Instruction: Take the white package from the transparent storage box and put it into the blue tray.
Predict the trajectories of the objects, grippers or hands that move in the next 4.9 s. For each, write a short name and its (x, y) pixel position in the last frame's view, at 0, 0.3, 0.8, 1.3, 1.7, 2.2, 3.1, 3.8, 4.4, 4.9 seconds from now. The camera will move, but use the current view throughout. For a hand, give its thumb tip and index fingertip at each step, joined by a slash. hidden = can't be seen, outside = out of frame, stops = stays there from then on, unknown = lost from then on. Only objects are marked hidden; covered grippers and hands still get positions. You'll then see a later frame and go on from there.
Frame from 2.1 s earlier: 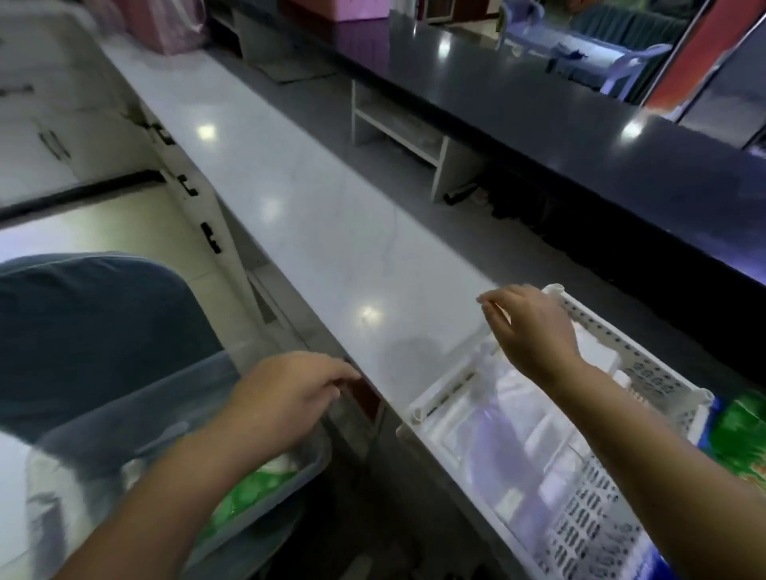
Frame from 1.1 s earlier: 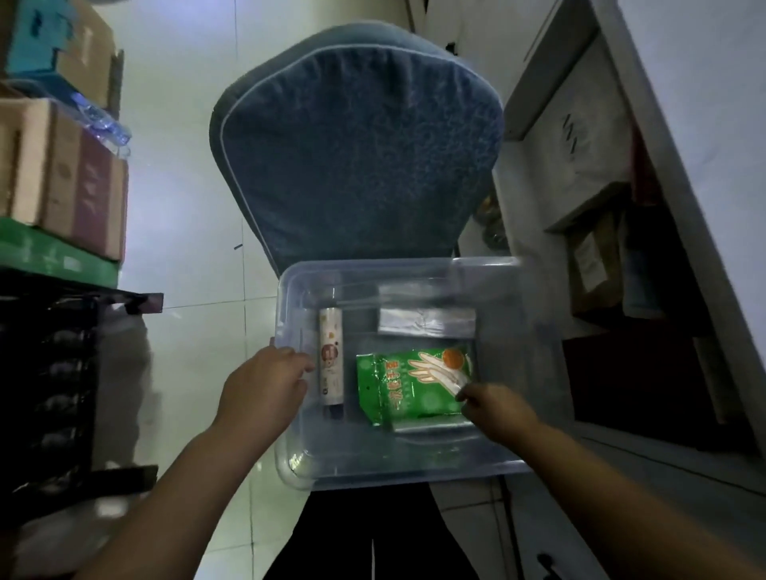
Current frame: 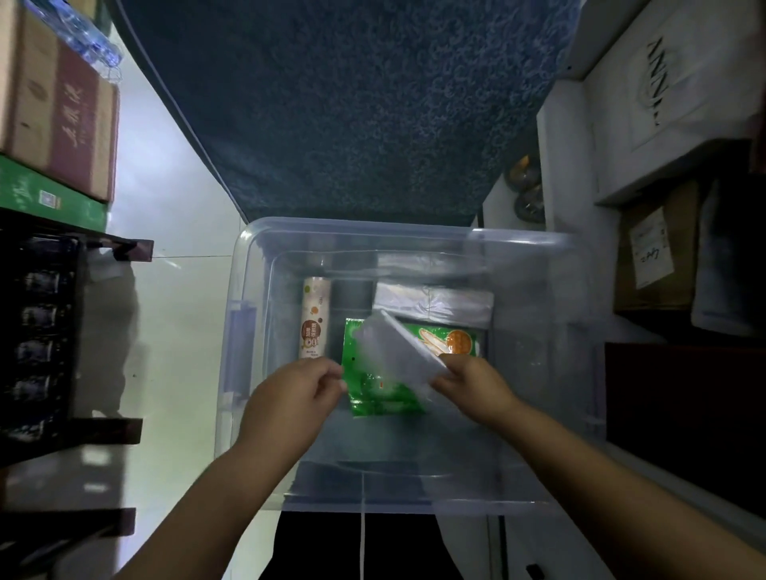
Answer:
white package of plastic bags: (407, 356) (366, 346) (317, 328) (325, 319) (329, 310) (493, 293) hidden hidden hidden hidden
white package of plastic bags: (433, 305) (433, 305) (425, 300) (419, 307) (425, 263) (593, 472) hidden hidden hidden hidden
left hand: (343, 379)/(344, 367) (366, 335)/(370, 336) (299, 307)/(313, 309) (299, 293)/(316, 297) (309, 245)/(338, 266) (463, 233)/(536, 319) unknown
right hand: (432, 379)/(434, 384) (382, 382)/(376, 384) (447, 308)/(445, 287) (441, 333)/(447, 321) (432, 322)/(446, 309) (576, 486)/(591, 471) unknown

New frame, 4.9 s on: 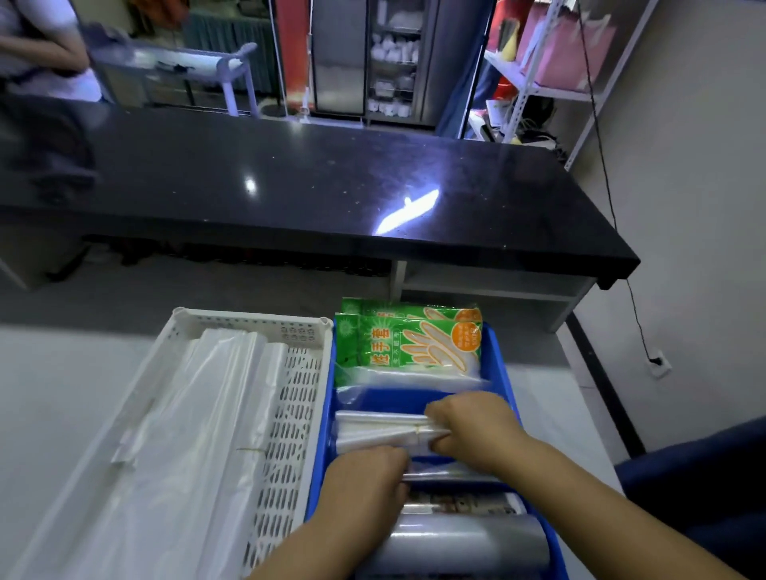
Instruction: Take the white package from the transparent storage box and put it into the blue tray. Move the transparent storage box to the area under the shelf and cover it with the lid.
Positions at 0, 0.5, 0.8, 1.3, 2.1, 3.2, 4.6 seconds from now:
white package of plastic bags: (389, 435) (402, 431) (425, 415) (433, 417) (447, 441) hidden hidden
white package of plastic bags: (393, 422) (407, 419) (427, 407) (435, 408) (446, 431) hidden hidden
shiny pack of clear bags: (437, 474) (440, 474) (434, 458) (434, 458) hidden hidden hidden
left hand: (402, 473)/(398, 463) (403, 463)/(401, 454) (389, 476)/(396, 456) (384, 427)/(378, 392) outside/(189, 569) outside outside
right hand: (429, 438)/(437, 428) (424, 445)/(413, 403) (448, 432)/(447, 424) (463, 431)/(456, 404) (313, 511)/(305, 505) outside outside

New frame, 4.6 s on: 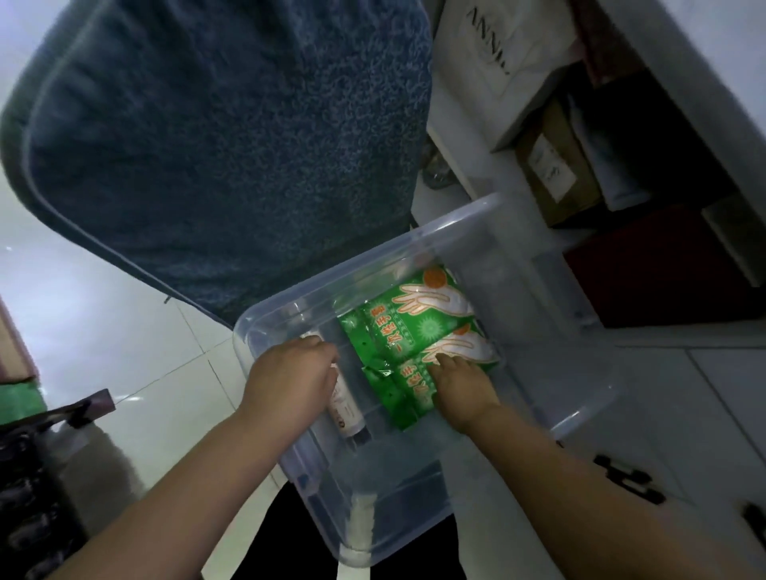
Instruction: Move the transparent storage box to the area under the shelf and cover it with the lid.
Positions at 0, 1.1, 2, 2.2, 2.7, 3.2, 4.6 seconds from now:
transparent storage box: (419, 371) (420, 402) outside outside outside outside outside
green disposable glove packet: (407, 315) (413, 344) outside outside outside outside outside
green disposable glove packet: (429, 373) (469, 424) outside outside outside outside outside
left hand: (333, 361)/(334, 357) (387, 294)/(375, 286) outside outside outside outside outside
right hand: (441, 386)/(432, 361) (514, 521)/(519, 526) outside outside outside unknown

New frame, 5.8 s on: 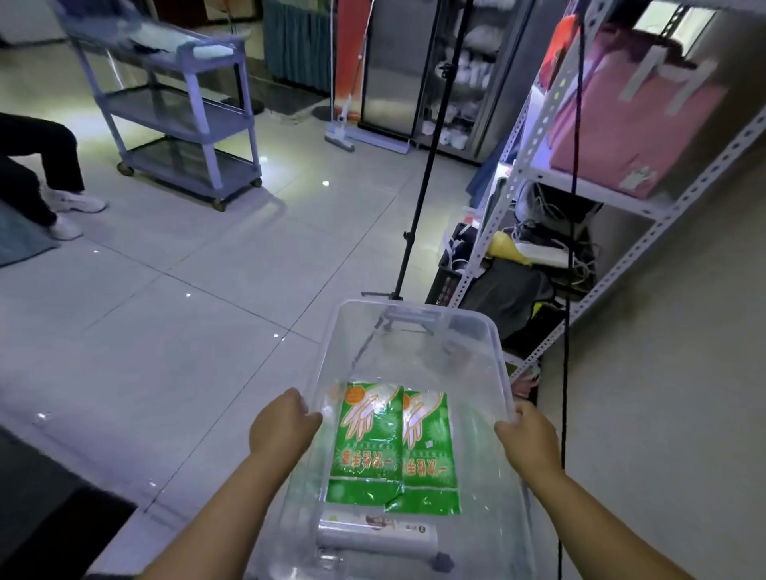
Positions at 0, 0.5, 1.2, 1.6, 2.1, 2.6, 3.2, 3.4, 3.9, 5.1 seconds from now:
transparent storage box: (405, 448) (393, 336) (288, 235) (259, 187) (301, 151) (337, 128) (386, 140) (400, 152) (412, 196) (417, 228)
green disposable glove packet: (367, 445) (362, 347) (267, 258) (244, 208) (289, 170) (328, 145) (383, 155) (394, 165) (411, 205) (415, 234)
green disposable glove packet: (427, 452) (410, 355) (308, 259) (283, 215) (320, 182) (352, 161) (398, 177) (408, 187) (419, 225) (424, 253)
left hand: (311, 414)/(302, 416) (324, 302)/(318, 302) (223, 212)/(215, 212) (201, 159)/(194, 159) (263, 123)/(256, 118) (308, 98)/(304, 96) (372, 113)/(369, 111) (390, 124)/(383, 126) (403, 173)/(398, 173) (422, 188)/(423, 190)
right hand: (500, 426)/(504, 423) (465, 309)/(469, 311) (338, 204)/(337, 201) (307, 165)/(306, 161) (343, 137)/(343, 134) (369, 120)/(373, 120) (411, 135)/(414, 134) (424, 149)/(427, 147) (434, 196)/(438, 198) (445, 207)/(448, 207)

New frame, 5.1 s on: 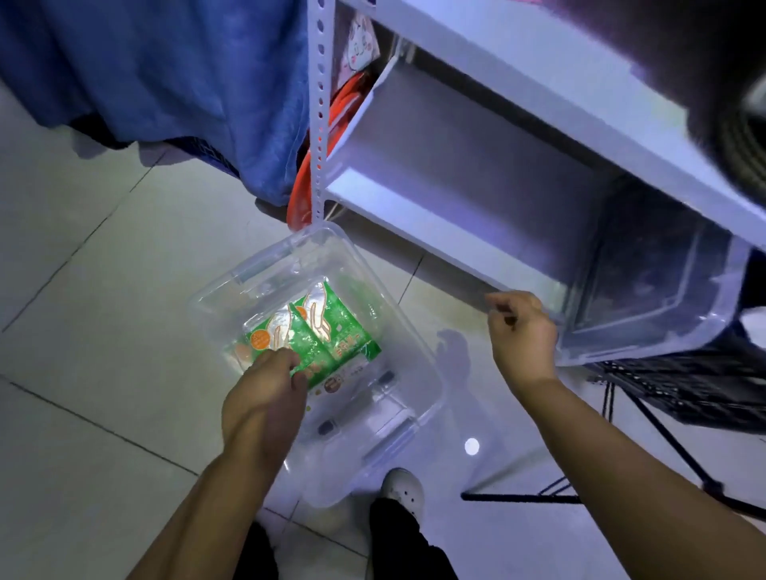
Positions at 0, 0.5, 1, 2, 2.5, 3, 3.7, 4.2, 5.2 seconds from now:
transparent storage box: (326, 365) (326, 365) (326, 365) (326, 365) (326, 365) (328, 355) (334, 347) (345, 359) (345, 358)
transparent box lid: (652, 275) (649, 290) (536, 271) (326, 339) (319, 342) (328, 344) (332, 337) (351, 353) (352, 353)
green disposable glove packet: (287, 344) (287, 344) (287, 344) (287, 344) (287, 344) (298, 356) (308, 354) (312, 362) (308, 361)
left hand: (296, 368)/(298, 359) (407, 355)/(414, 361) (357, 368)/(369, 371) (271, 401)/(252, 410) (263, 407)/(244, 414) (298, 424)/(297, 438) (352, 434)/(348, 372) (276, 329)/(256, 283) (244, 300)/(232, 297)
right hand: (499, 313)/(487, 299) (731, 265)/(715, 284) (507, 353)/(536, 355) (286, 489)/(300, 457) (387, 435)/(419, 440) (408, 416)/(419, 427) (421, 418)/(430, 427) (373, 371)/(390, 346) (402, 384)/(429, 375)

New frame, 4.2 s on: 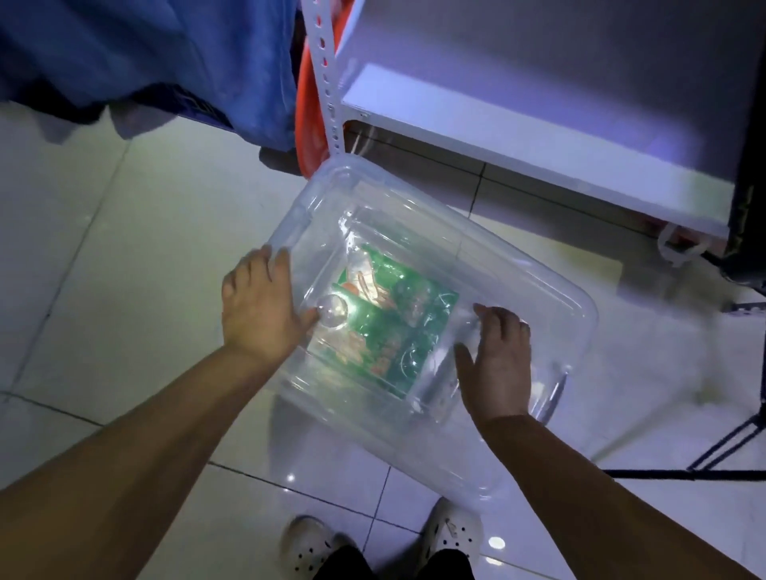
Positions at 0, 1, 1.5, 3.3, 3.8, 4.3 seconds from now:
transparent storage box: (413, 335) (414, 334) (420, 343) (666, 177) (564, 43) (549, 30)
transparent box lid: (419, 325) (416, 322) (444, 329) outside outside outside
green disposable glove packet: (369, 341) (362, 340) (378, 358) (513, 124) hidden hidden
green disposable glove packet: (401, 289) (399, 293) (405, 299) (589, 157) hidden hidden
left hand: (317, 311)/(277, 252) (267, 278)/(251, 278) (241, 307)/(220, 333) outside/(549, 3) outside outside
right hand: (460, 349)/(478, 310) (500, 360)/(539, 343) (630, 374)/(623, 400) unknown

